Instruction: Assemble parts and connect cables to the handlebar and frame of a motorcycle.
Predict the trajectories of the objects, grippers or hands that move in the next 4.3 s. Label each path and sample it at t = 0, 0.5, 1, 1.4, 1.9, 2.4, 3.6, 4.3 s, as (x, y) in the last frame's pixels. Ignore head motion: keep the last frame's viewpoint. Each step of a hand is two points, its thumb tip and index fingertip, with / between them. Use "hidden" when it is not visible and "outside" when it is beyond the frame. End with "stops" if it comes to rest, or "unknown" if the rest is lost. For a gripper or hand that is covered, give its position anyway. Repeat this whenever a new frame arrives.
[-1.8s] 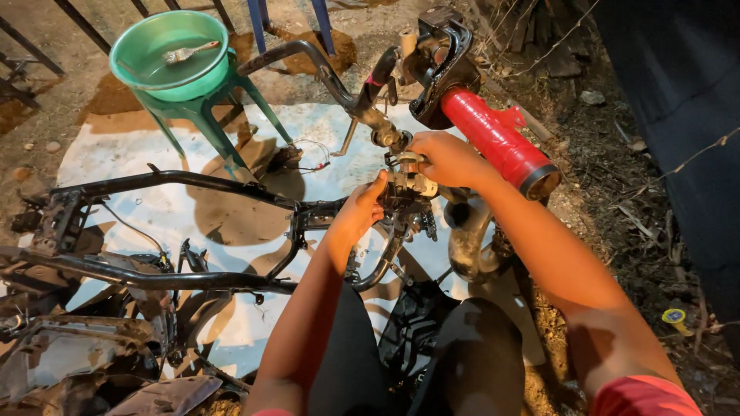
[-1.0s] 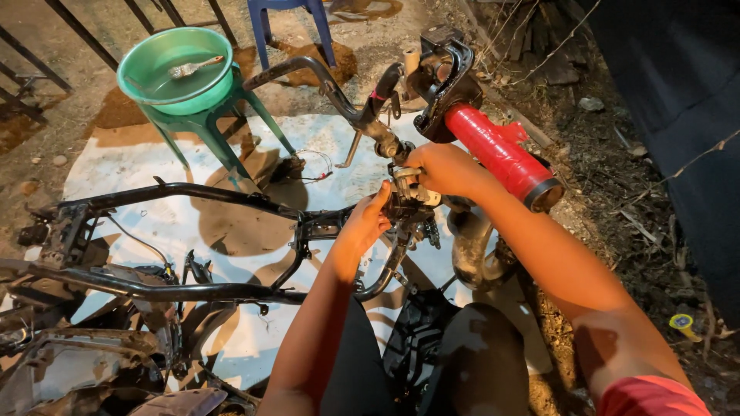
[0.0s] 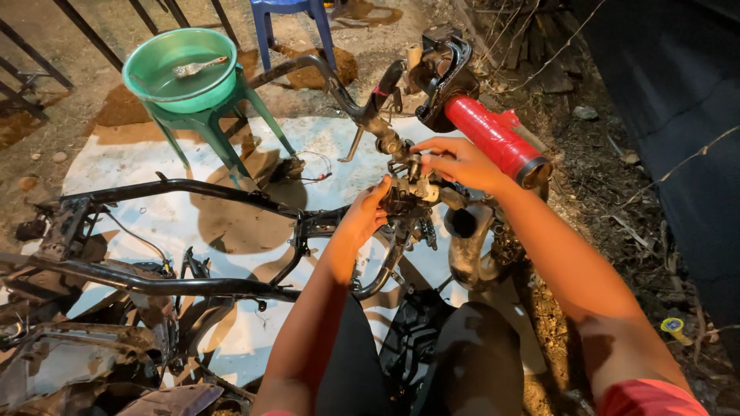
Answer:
ratchet wrench with red handle: (414, 165) (430, 173) (429, 173) (421, 172) (414, 172) (412, 171) (434, 199) (427, 202)
left hand: (386, 175)/(390, 192) (393, 176)/(400, 177) (394, 175)/(396, 187) (399, 177)/(401, 176) (401, 178)/(400, 173) (406, 179)/(400, 176) (407, 177)/(407, 173) (410, 176)/(408, 172)
right hand: (424, 162)/(412, 152) (426, 181)/(427, 161) (422, 181)/(427, 162) (419, 180)/(418, 159) (420, 177)/(406, 162) (413, 176)/(402, 162) (411, 178)/(417, 166) (406, 173)/(423, 170)

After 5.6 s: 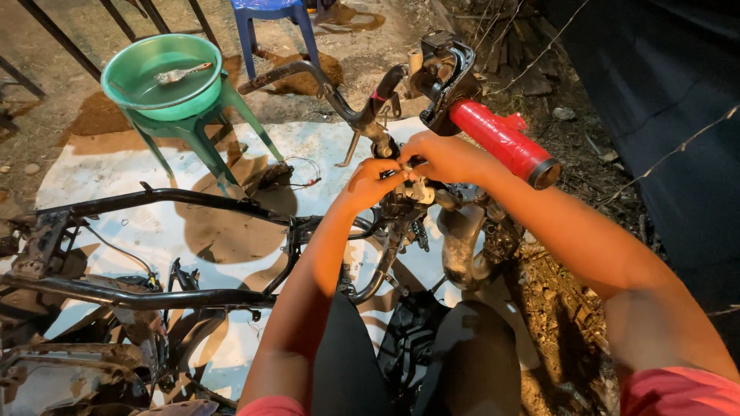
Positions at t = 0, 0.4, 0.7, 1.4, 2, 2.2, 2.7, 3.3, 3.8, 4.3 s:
ratchet wrench with red handle: (414, 169) (413, 168) (427, 203) (435, 193) (430, 169) (423, 180) (432, 167) (419, 166) (436, 189) (409, 165)
right hand: (410, 177)/(404, 164) (410, 176)/(406, 162) (402, 172)/(412, 167) (405, 174)/(406, 158) (437, 175)/(438, 162) (436, 206)/(432, 186) (447, 177)/(440, 165) (424, 179)/(418, 156) (411, 174)/(406, 156) (415, 171)/(403, 159)

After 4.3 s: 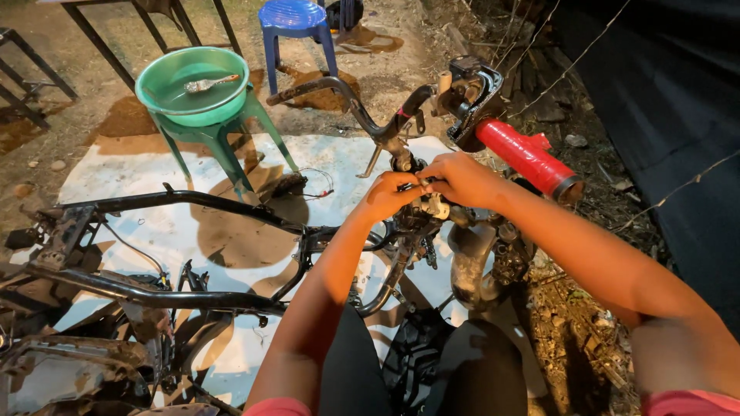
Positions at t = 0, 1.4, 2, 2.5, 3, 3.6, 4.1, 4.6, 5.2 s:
ratchet wrench with red handle: (425, 184) (454, 213) (430, 185) (453, 209) (453, 215) (453, 214) (441, 219) (443, 218) (450, 218)

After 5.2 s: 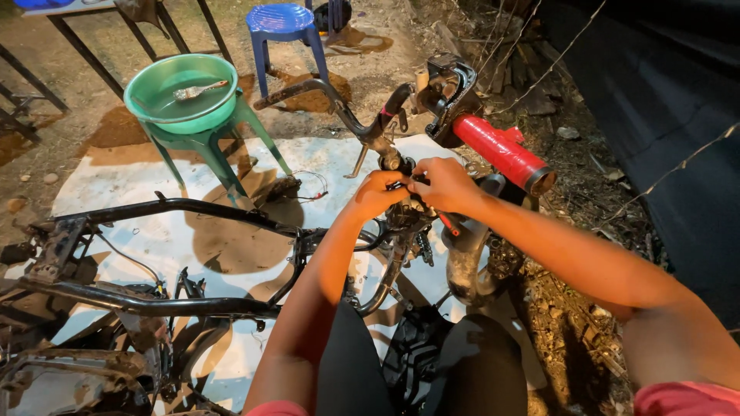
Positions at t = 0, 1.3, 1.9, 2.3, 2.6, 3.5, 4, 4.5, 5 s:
ratchet wrench with red handle: (439, 215) (417, 180) stops
right hand: (410, 189)/(414, 178) (418, 189)/(410, 172) (413, 187)/(408, 177) (426, 195)/(408, 168) (423, 199)/(407, 171) (414, 187)/(413, 161) (421, 187)/(419, 173) (418, 192)/(420, 180) (414, 187)/(422, 183)

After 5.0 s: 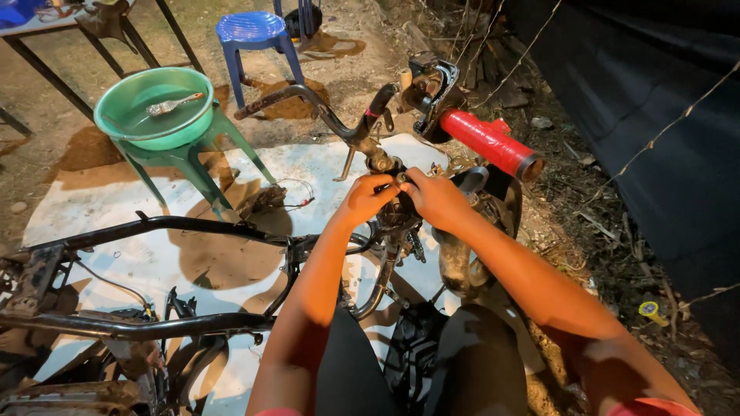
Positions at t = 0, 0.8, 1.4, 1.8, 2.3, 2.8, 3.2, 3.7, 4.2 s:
right hand: (403, 185)/(411, 180) (420, 181)/(390, 170) (426, 194)/(400, 166) (417, 195)/(403, 168) (410, 205)/(409, 171) (421, 197)/(409, 168) (433, 198)/(416, 181) (434, 202)/(417, 182) (437, 194)/(414, 174)

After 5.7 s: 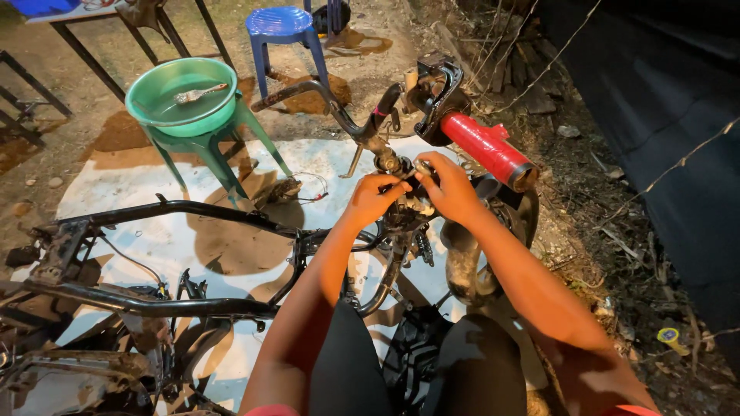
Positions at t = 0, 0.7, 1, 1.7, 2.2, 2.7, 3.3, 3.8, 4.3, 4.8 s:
ratchet wrench with red handle: (423, 169) (428, 189) (439, 181) (363, 239) (234, 292) (260, 258) (403, 217) (469, 204) (446, 177) (426, 177)
left hand: (408, 188)/(407, 186) (405, 201)/(399, 203) (368, 181)/(387, 163) (338, 227)/(322, 191) (203, 283)/(181, 257) (227, 281)/(233, 272) (368, 216)/(370, 219) (384, 218)/(384, 216) (404, 199)/(388, 165) (409, 199)/(392, 160)
right hand: (417, 176)/(419, 160) (413, 196)/(414, 187) (431, 184)/(428, 182) (344, 250)/(342, 232) (221, 307)/(210, 297) (240, 284)/(239, 274) (377, 221)/(377, 214) (453, 207)/(449, 200) (432, 189)/(429, 180) (419, 185)/(413, 175)

